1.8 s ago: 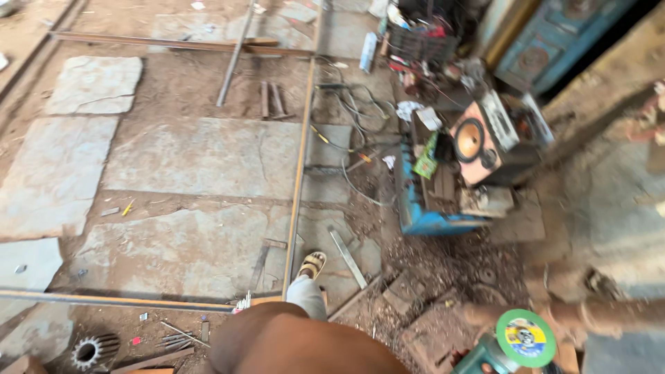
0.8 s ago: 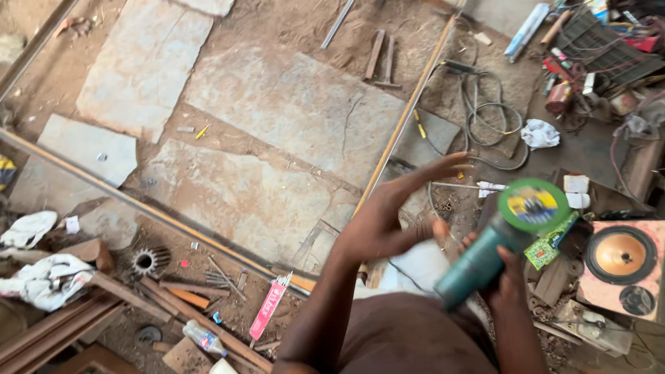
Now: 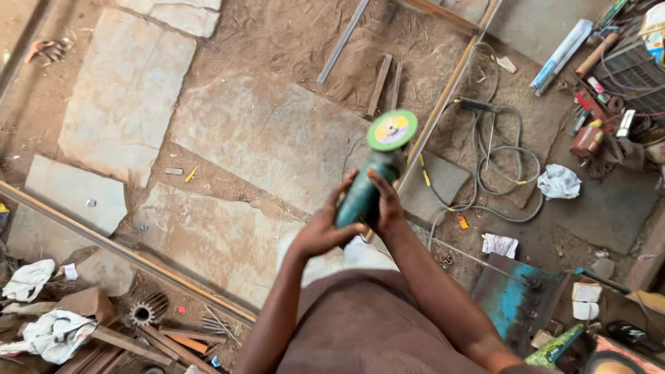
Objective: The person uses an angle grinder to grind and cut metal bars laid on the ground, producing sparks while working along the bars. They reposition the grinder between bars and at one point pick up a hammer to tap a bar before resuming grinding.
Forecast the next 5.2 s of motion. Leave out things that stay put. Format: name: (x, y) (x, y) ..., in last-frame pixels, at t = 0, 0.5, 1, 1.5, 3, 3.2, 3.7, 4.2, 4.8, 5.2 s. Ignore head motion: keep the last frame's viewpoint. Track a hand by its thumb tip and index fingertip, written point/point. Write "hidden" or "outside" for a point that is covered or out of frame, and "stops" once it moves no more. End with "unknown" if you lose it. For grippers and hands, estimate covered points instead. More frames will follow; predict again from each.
teal angle grinder with green disc: (372, 179) (337, 72) (312, 69) (311, 82) (315, 95) (317, 93) (317, 90) stops
left hand: (360, 234)/(348, 179) (312, 127)/(314, 70) (299, 93)/(298, 76) (315, 94)/(303, 83) (320, 106)/(308, 96) (321, 104)/(309, 96) (322, 100)/(311, 92) (323, 98)/(312, 90) (324, 100)/(312, 92) (327, 94)/(315, 90)
right hand: (372, 168)/(356, 169) (339, 59)/(329, 66) (300, 65)/(301, 70) (298, 68)/(307, 75) (306, 85)/(319, 95) (307, 83)/(321, 93) (308, 81)/(321, 91) stops

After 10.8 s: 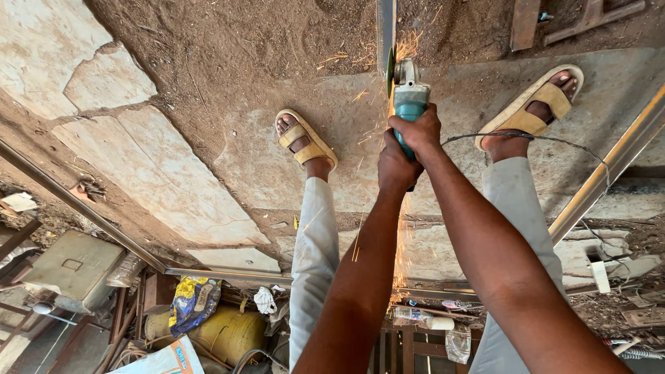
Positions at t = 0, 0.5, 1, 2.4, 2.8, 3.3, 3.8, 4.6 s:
teal angle grinder with green disc: (409, 106) (410, 109) (412, 115) (415, 117) (415, 118) stops
left hand: (440, 136)/(400, 119) (440, 139)/(401, 122) (442, 148)/(403, 132) (447, 148)/(405, 127) (445, 151)/(405, 135) stops
right hand: (378, 107)/(418, 89) (379, 110)/(419, 91) (382, 118)/(419, 100) (384, 119)/(419, 104) (384, 121)/(419, 107) (384, 120)/(419, 105) (384, 123)/(419, 111) (385, 124)/(420, 111)

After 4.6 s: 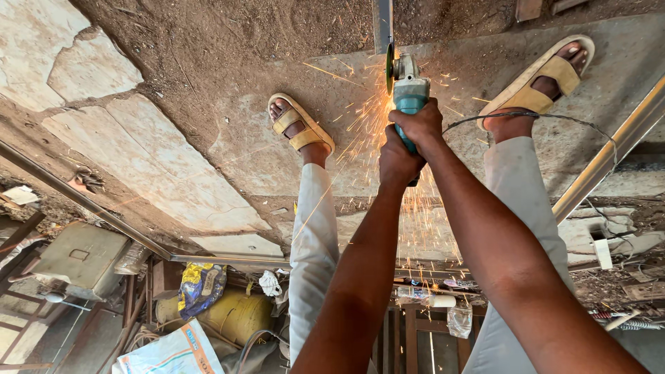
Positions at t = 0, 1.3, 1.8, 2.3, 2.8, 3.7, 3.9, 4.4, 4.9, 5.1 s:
teal angle grinder with green disc: (409, 101) (411, 101) (411, 94) (411, 89) (411, 86) (411, 94) stops
left hand: (444, 131)/(400, 114) (437, 138)/(396, 116) (441, 128)/(399, 113) (442, 125)/(400, 109) (445, 120)/(399, 98) (444, 126)/(399, 105) (444, 131)/(400, 109) (444, 133)/(400, 113) (445, 132)/(400, 110) (446, 130)/(400, 106)
right hand: (379, 104)/(416, 89) (382, 108)/(418, 88) (382, 100)/(419, 80) (380, 93)/(418, 72) (379, 91)/(420, 68) (379, 96)/(420, 75) stops

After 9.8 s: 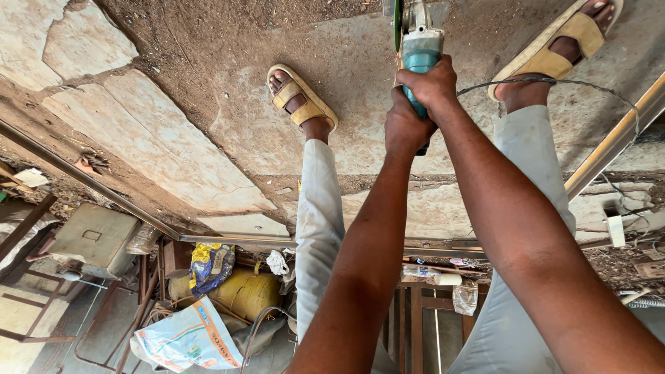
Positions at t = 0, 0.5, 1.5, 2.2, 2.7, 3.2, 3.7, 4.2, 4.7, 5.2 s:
teal angle grinder with green disc: (421, 57) (422, 54) (422, 60) (423, 75) (428, 68) (428, 67) (428, 64) (428, 62) (431, 58) (433, 54)
left hand: (455, 99)/(405, 76) (459, 91)/(410, 69) (455, 96)/(410, 77) (450, 110)/(409, 86) (454, 103)/(415, 82) (452, 106)/(413, 85) (453, 104)/(416, 88) (457, 97)/(415, 81) (461, 93)/(418, 73) (462, 89)/(420, 72)
right hand: (385, 63)/(425, 39) (388, 58)/(429, 36) (389, 65)/(432, 38) (391, 78)/(429, 59) (397, 71)/(435, 50) (390, 68)/(432, 45) (389, 65)/(429, 44) (392, 66)/(432, 48) (399, 64)/(442, 46) (400, 54)/(448, 39)

